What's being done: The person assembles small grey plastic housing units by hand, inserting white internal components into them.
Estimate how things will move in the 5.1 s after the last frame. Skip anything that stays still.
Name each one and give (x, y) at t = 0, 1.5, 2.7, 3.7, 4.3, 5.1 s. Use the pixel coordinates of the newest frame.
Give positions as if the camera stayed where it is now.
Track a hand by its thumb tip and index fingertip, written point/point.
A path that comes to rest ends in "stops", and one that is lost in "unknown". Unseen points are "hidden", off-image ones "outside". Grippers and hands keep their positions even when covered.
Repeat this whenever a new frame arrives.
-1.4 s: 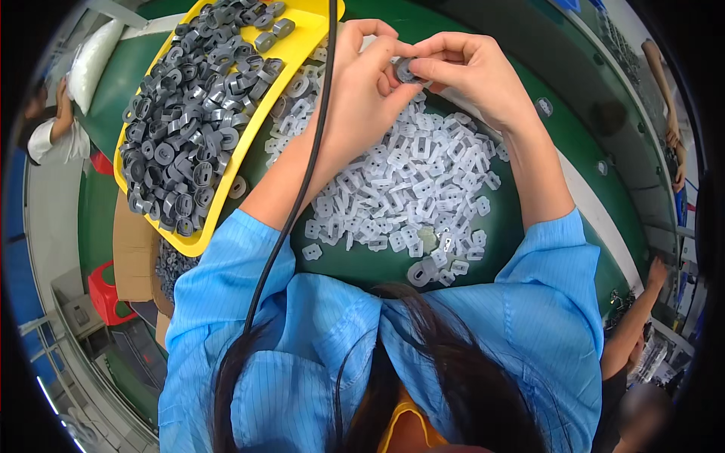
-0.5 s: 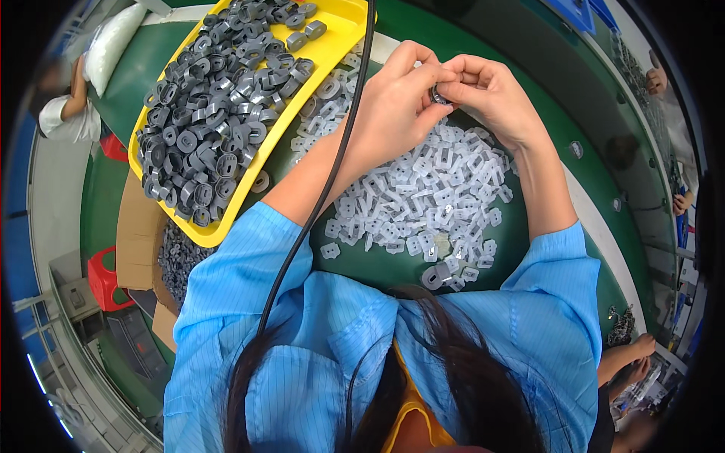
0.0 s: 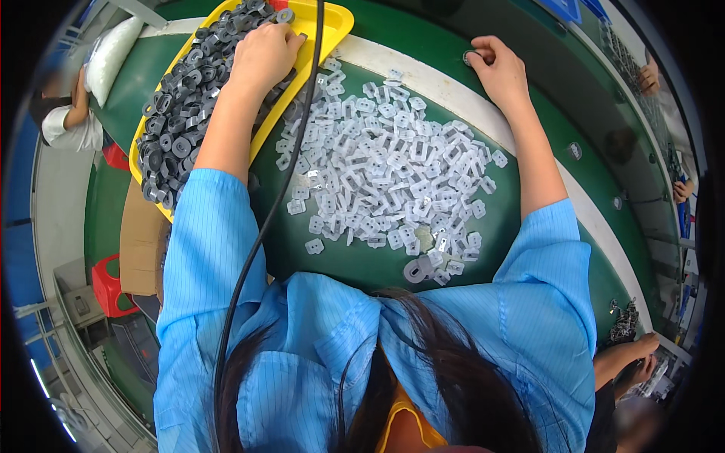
grey plastic housing: (469, 57) (601, 197) stops
grey plastic housing: hidden (386, 61) hidden (520, 111) stops
grey plastic housing: hidden (370, 73) (352, 59) (380, 65) (377, 60) (398, 77)
left hand: (299, 39)/(286, 36) (398, 76)/(386, 54) (375, 71)/(369, 46) (401, 76)/(388, 53) (395, 74)/(380, 51) (411, 93)/(410, 69)
right hand: (471, 54)/(475, 44) (398, 57)/(400, 52) (407, 81)/(403, 63) (394, 60)/(394, 58) (394, 68)/(404, 61) (412, 80)/(408, 73)

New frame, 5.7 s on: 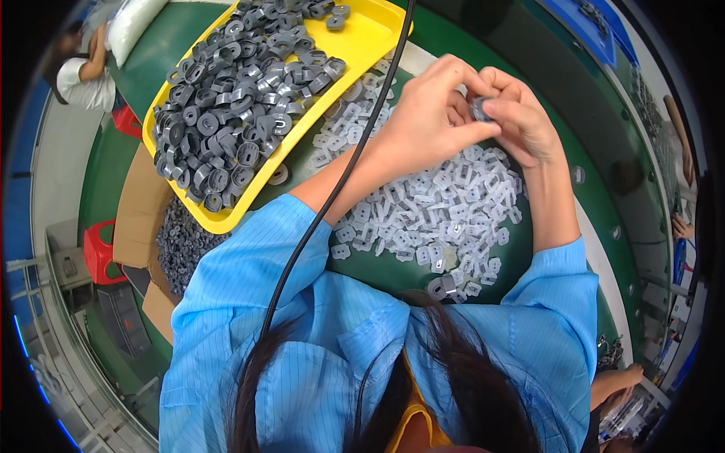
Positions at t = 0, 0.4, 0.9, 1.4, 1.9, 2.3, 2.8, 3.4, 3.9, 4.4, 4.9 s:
grey plastic housing: (480, 109) (526, 82) (630, 266) stops
grey plastic housing: hidden hidden (339, 23) (456, 96) (440, 68) (468, 76) (488, 84) (490, 96) (490, 84) (570, 146) (570, 146)
grey plastic housing: hidden hidden hidden hidden hidden hidden (430, 87) (439, 94) (433, 84) (427, 76) (457, 87)
white plastic insert: hidden hidden hidden (465, 101) (465, 101) (474, 73) (464, 74) hidden hidden hidden hidden
left hand: (487, 126)/(483, 93) (330, 38)/(340, 14) (333, 24)/(334, 6) (440, 86)/(434, 77) (423, 52)/(438, 44) (448, 70)/(444, 60) (461, 96)/(466, 64) (467, 106)/(481, 78) (446, 87)/(449, 55) (449, 93)/(441, 73) (463, 101)/(468, 73)
right hand: (483, 101)/(480, 89) (518, 83)/(528, 69) (471, 88)/(468, 79) (472, 102)/(475, 93) (471, 98)/(472, 88) (474, 87)/(475, 88) (470, 82)/(478, 80) (472, 86)/(470, 80) (485, 86)/(484, 79) (487, 126)/(466, 109) (472, 90)/(474, 88)

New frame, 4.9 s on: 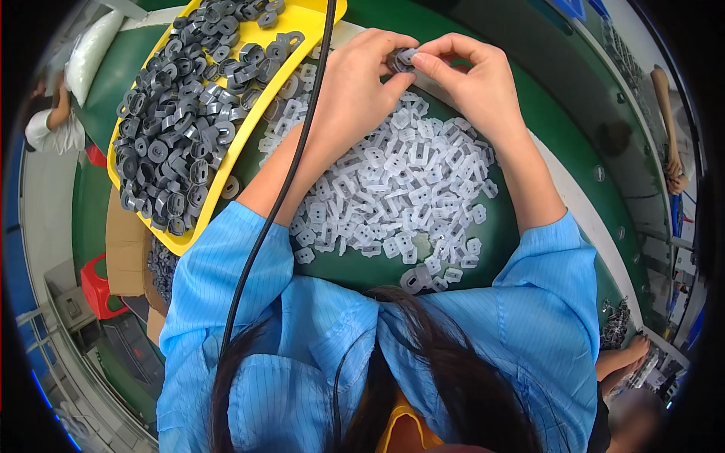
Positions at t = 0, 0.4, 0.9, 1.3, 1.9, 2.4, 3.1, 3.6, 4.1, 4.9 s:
grey plastic housing: (401, 60) (407, 64) (420, 84) (424, 78) (455, 55) (475, 51) hidden hidden (603, 195) (603, 195)
grey plastic housing: hidden hidden hidden hidden (365, 94) (379, 85) (404, 63) (411, 70) (373, 47) (403, 61)
white plastic insert: hidden hidden hidden hidden hidden hidden (420, 65) (442, 43) (434, 43) (406, 61)
left hand: (411, 73)/(411, 43) (419, 79)/(415, 48) (415, 96)/(427, 68) (426, 91)/(434, 59) (367, 118)/(380, 83) (404, 94)/(398, 78) (400, 70)/(401, 56) (418, 85)/(419, 49) (397, 55)/(392, 40) (419, 78)/(410, 48)
right hand: (417, 59)/(420, 57) (418, 59)/(422, 49) (422, 84)/(426, 76) (432, 68)/(432, 57) (451, 56)/(456, 49) (474, 51)/(482, 42) (427, 73)/(425, 68) (453, 44)/(444, 44) (443, 46)/(435, 49) (412, 66)/(417, 63)

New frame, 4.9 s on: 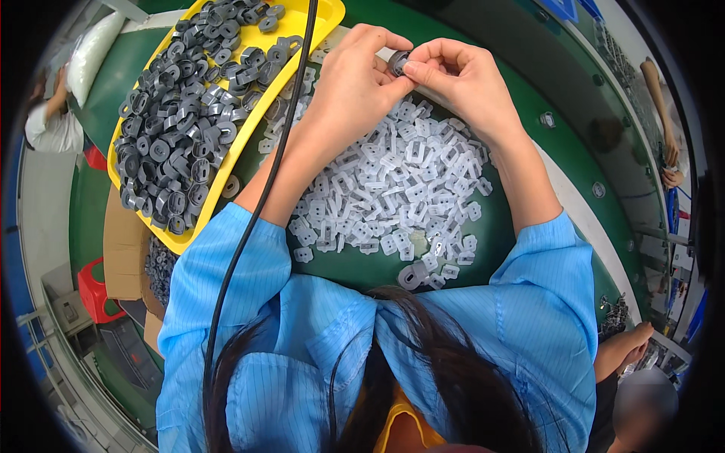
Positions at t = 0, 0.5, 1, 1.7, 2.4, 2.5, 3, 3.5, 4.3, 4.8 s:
grey plastic housing: (399, 62) (418, 79) (430, 61) (511, 101) stops
grey plastic housing: hidden hidden hidden (390, 74) (395, 68) (395, 72) (413, 85) (448, 56) (513, 90) (513, 90)
grey plastic housing: hidden hidden hidden hidden hidden hidden hidden hidden (345, 28) (399, 57)
white plastic insert: (402, 63) (418, 79) hidden hidden hidden hidden hidden hidden hidden hidden
left hand: (414, 79)/(406, 51) (416, 95)/(430, 68) (390, 84)/(410, 49) (388, 87)/(399, 59) (404, 82)/(386, 56) (404, 81)/(390, 57) (409, 97)/(414, 75) (367, 55)/(348, 15) (366, 45)/(343, 12) (413, 77)/(399, 39)
right hand: (408, 68)/(412, 65) (428, 78)/(420, 72) (434, 62)/(431, 51) (419, 100)/(428, 96) (405, 70)/(408, 69) (406, 71)/(411, 65) (423, 87)/(420, 85) (452, 57)/(449, 44) (419, 79)/(410, 66) (432, 67)/(430, 59)

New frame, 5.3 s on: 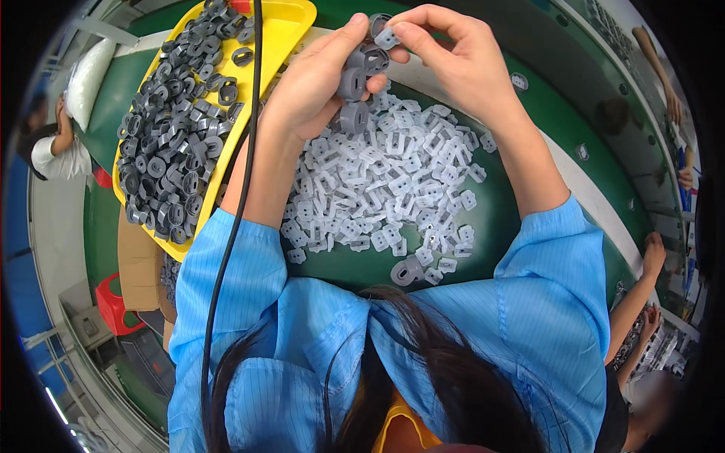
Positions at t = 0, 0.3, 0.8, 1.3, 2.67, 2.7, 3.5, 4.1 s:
grey plastic housing: (379, 27) (387, 36) (392, 32) (390, 35) hidden hidden (561, 101) (561, 101)
grey plastic housing: (372, 59) (373, 58) (368, 61) (372, 62) (343, 38) (349, 40) (396, 47) (407, 50)
grey plastic housing: (352, 83) (354, 90) (370, 90) (371, 91) (344, 38) (347, 40) (377, 50) (381, 46)
left hand: (368, 16)/(398, 41) (366, 24)/(398, 41) (373, 26)/(400, 45) (375, 28)/(403, 50) (369, 45)/(364, 25) (372, 49)/(367, 26) (397, 69)/(392, 35) (383, 47)/(388, 30)
right hand: (400, 30)/(393, 34) (404, 27)/(403, 24) (405, 29)/(406, 27) (404, 42)/(414, 35) (402, 81)/(410, 79) (401, 84)/(410, 80) (400, 43)/(406, 34) (406, 55)/(409, 46)

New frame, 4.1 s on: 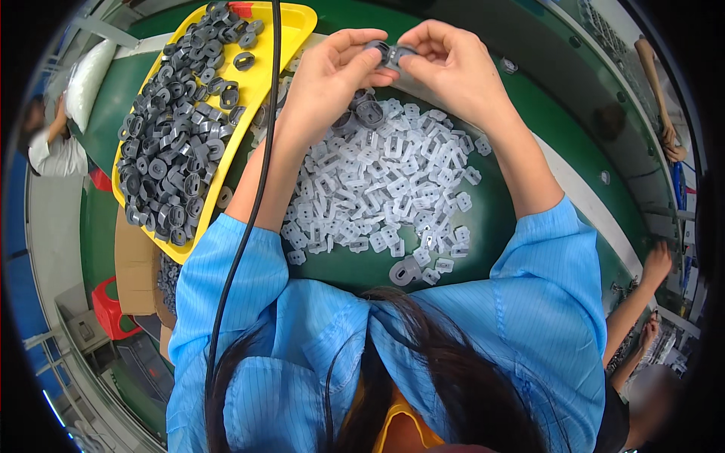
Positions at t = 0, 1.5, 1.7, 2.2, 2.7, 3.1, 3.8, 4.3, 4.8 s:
grey plastic housing: (401, 55) hidden (541, 106) stops
grey plastic housing: (376, 52) (373, 60) (370, 61) (385, 71) (391, 71) (389, 72) (431, 53) (476, 50) (476, 50)
grey plastic housing: hidden hidden hidden hidden hidden hidden (371, 94) (373, 47) (372, 52)
white plastic insert: hidden (392, 50) (376, 60) hidden hidden hidden hidden hidden hidden
left hand: (378, 53)/(383, 36) (390, 72)/(373, 46) (385, 65)/(371, 42) (397, 83)/(392, 55) (409, 82)/(402, 57) (401, 77)/(395, 53) (370, 114)/(402, 73) (384, 66)/(373, 48) (376, 72)/(369, 44)
right hand: (400, 60)/(403, 52) (400, 57)/(402, 56) (379, 59)/(383, 59) (395, 68)/(393, 62) (400, 67)/(393, 58) (390, 64)/(390, 50) (427, 57)/(426, 40) (404, 103)/(397, 93) (410, 95)/(418, 85)

